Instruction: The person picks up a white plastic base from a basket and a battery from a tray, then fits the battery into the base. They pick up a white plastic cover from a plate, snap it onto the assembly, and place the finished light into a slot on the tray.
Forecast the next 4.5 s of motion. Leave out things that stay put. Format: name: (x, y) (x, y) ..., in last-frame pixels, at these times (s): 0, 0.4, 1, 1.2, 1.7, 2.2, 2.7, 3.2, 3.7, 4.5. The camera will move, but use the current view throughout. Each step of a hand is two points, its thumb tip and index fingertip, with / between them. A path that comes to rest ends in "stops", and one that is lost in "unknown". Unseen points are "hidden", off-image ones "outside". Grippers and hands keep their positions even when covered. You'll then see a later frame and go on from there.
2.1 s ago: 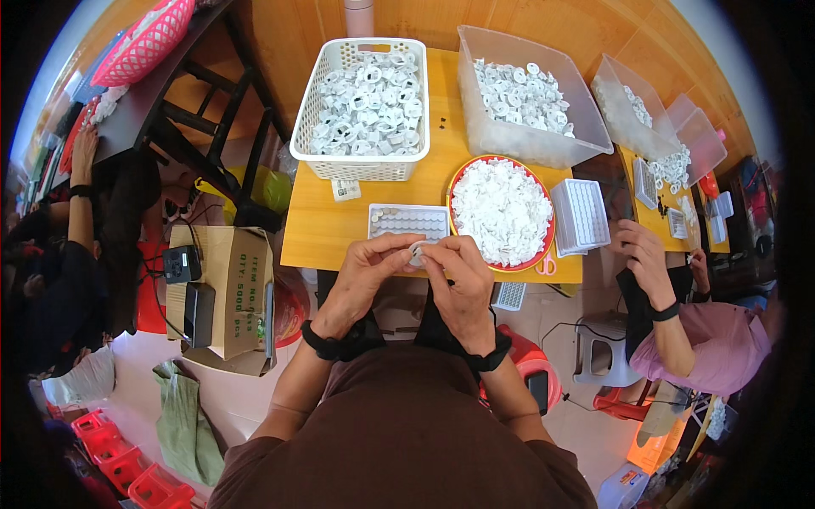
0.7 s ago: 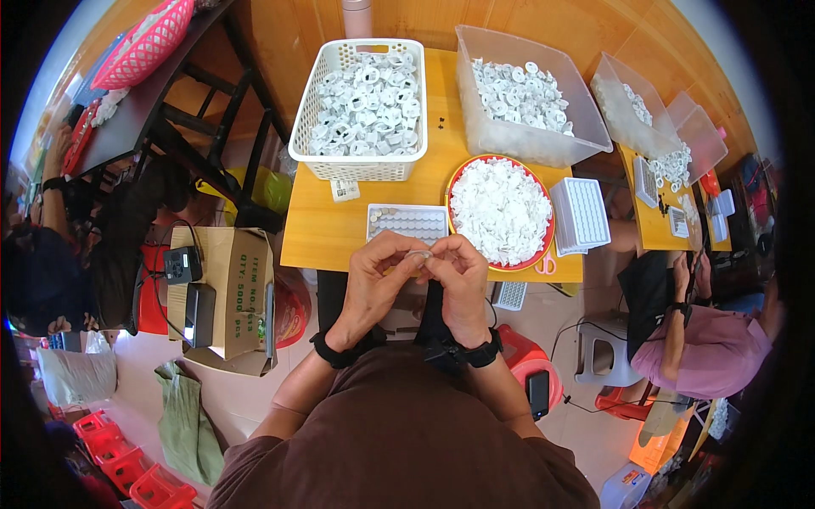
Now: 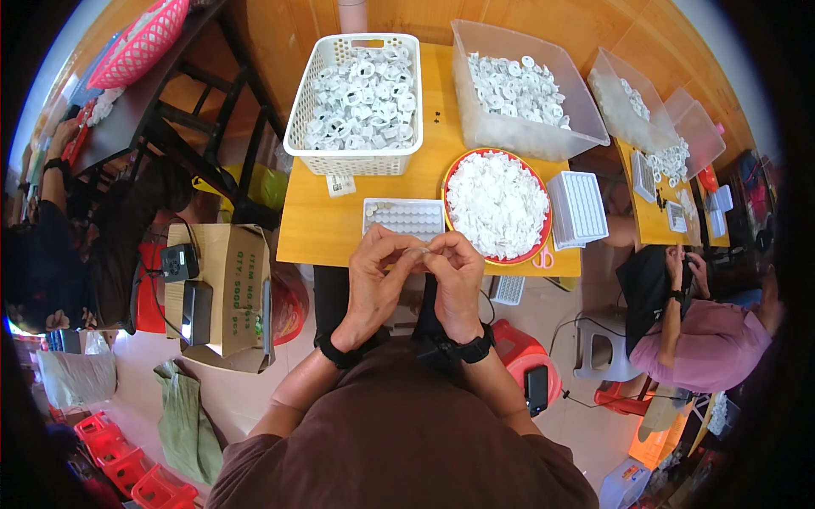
left hand: (418, 256)/(423, 246) (416, 249)/(420, 244) (418, 254)/(423, 242) (418, 263)/(428, 240) (419, 268)/(423, 252) (417, 265)/(425, 245) (414, 261)/(413, 247) (402, 259)/(402, 251) (337, 211)/(334, 206) (339, 206)/(336, 204)
right hand: (426, 255)/(430, 248) (426, 257)/(428, 246) (431, 252)/(433, 246) (438, 252)/(437, 244) (435, 260)/(436, 249) (435, 257)/(438, 247) (434, 262)/(442, 260) (420, 266)/(426, 263) (535, 150)/(535, 143) (416, 113)/(409, 98)

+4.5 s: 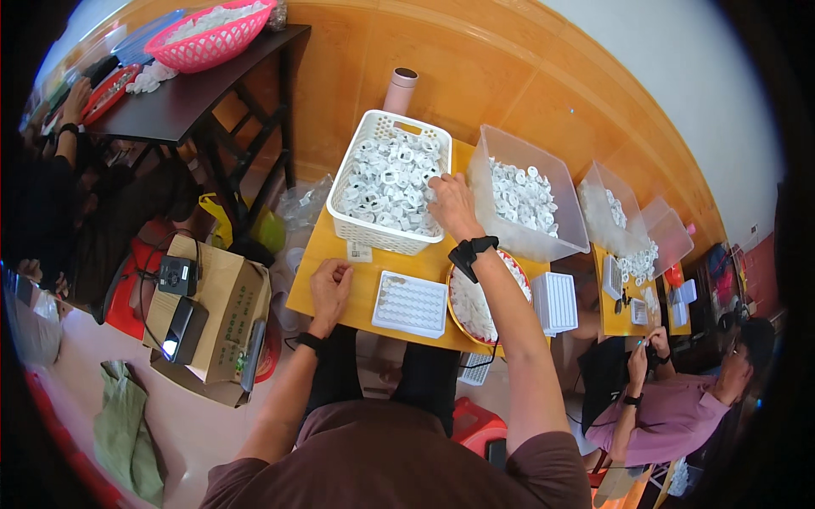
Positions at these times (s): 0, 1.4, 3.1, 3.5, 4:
round white plastic light base: (430, 193) (417, 319) (388, 331) (362, 332) (360, 332)
left hand: (350, 270)/(347, 267) (406, 320)/(411, 310) (377, 325)/(389, 318) (351, 327)/(365, 320) (347, 325)/(361, 320)
right hand: (436, 203)/(434, 188) (409, 334)/(428, 310) unknown

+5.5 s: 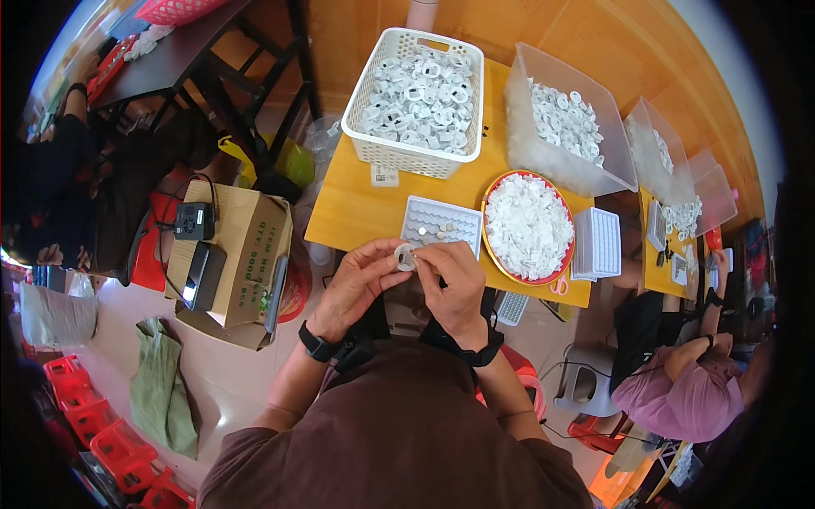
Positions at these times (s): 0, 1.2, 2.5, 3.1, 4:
right hand: (420, 260)/(422, 253) (430, 278)/(425, 262) (427, 265)/(427, 258) stops

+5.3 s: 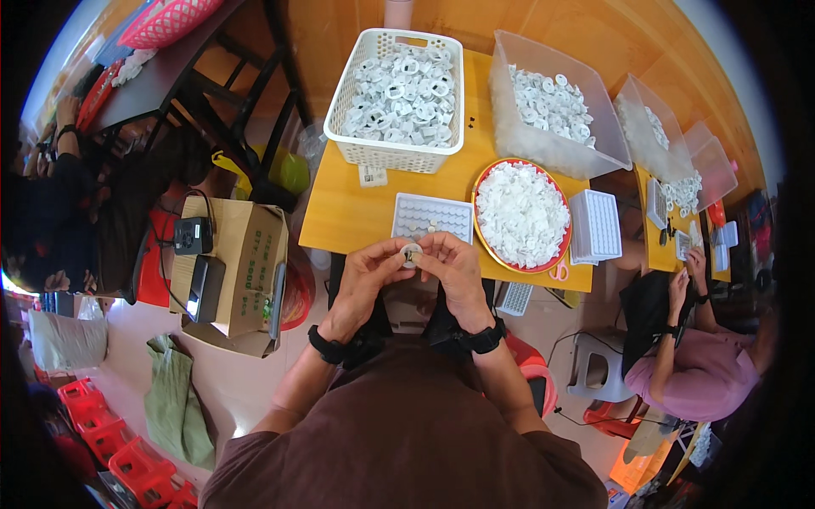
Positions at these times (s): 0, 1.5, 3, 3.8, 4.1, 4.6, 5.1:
round white plastic light base: (411, 255) (388, 254) (418, 267) (426, 268) (427, 269) (433, 272) (430, 278)
small silver button battery: (410, 256) (388, 254) (418, 267) (427, 268) (428, 269) hidden hidden
small white plastic cover: hidden hidden (504, 233) (477, 247) (470, 255) (442, 272) (432, 277)
left hand: (404, 255)/(414, 246) (370, 251)/(382, 242) (400, 260)/(414, 252) (410, 261)/(422, 253) (412, 263)/(424, 256) (420, 267)/(430, 259) (420, 271)/(430, 263)
right hand: (415, 253)/(419, 248) (539, 228)/(542, 222) (506, 237)/(508, 223) (480, 249)/(481, 240) (476, 262)/(474, 250) (449, 275)/(450, 263) (440, 277)/(439, 266)

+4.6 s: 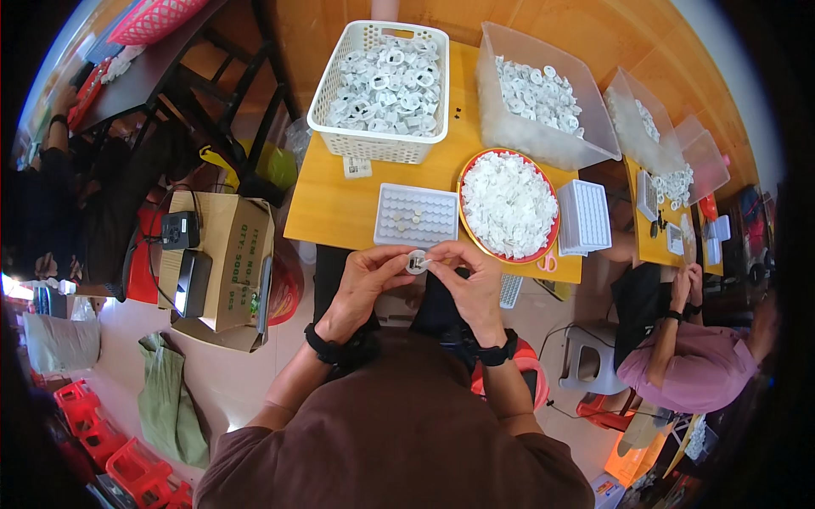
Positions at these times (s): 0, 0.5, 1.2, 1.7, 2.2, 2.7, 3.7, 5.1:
round white plastic light base: (416, 262) (413, 269) (409, 273) (404, 278) (397, 266) (391, 266) (386, 259) (415, 262)
small white plastic cover: (425, 262) (416, 268) (410, 272) hidden hidden hidden hidden hidden
left hand: (404, 258)/(414, 250) (403, 262)/(414, 253) (401, 263)/(411, 257) (399, 271)/(405, 263) (386, 264)/(392, 253) (384, 261)/(388, 256) (380, 260)/(381, 251) (407, 271)/(412, 247)
right hand: (433, 265)/(434, 253) (424, 268)/(422, 256) (420, 272)/(416, 260) (407, 277)/(407, 264) (403, 267)/(410, 262) (398, 260)/(402, 262) (392, 261)/(398, 255) (425, 264)/(421, 247)

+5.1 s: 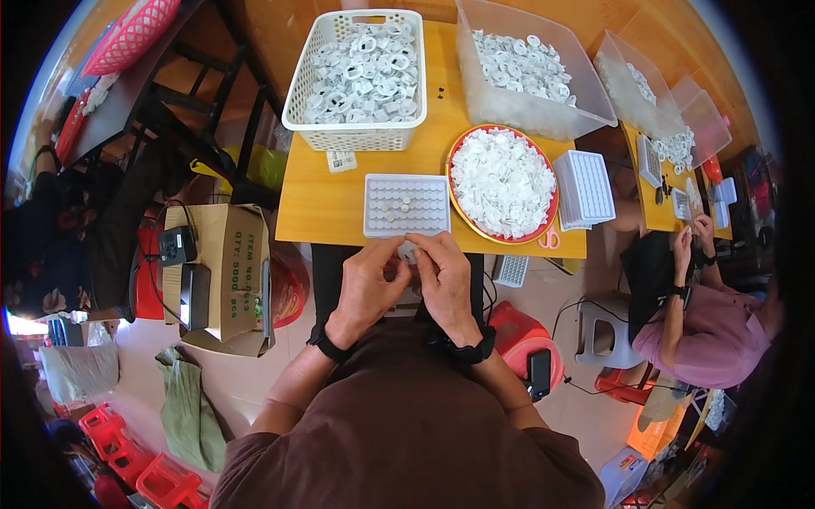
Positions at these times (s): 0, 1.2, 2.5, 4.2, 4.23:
round white plastic light base: (409, 252) (414, 243) (417, 226) hidden hidden
left hand: (402, 262)/(404, 237) (404, 255)/(411, 229) (396, 237)/(398, 215) (350, 108)/(344, 100) (350, 107)/(344, 99)
right hand: (419, 253)/(413, 236) (425, 246)/(420, 232) (433, 223)/(435, 211) (462, 247)/(456, 240) (460, 247)/(454, 241)

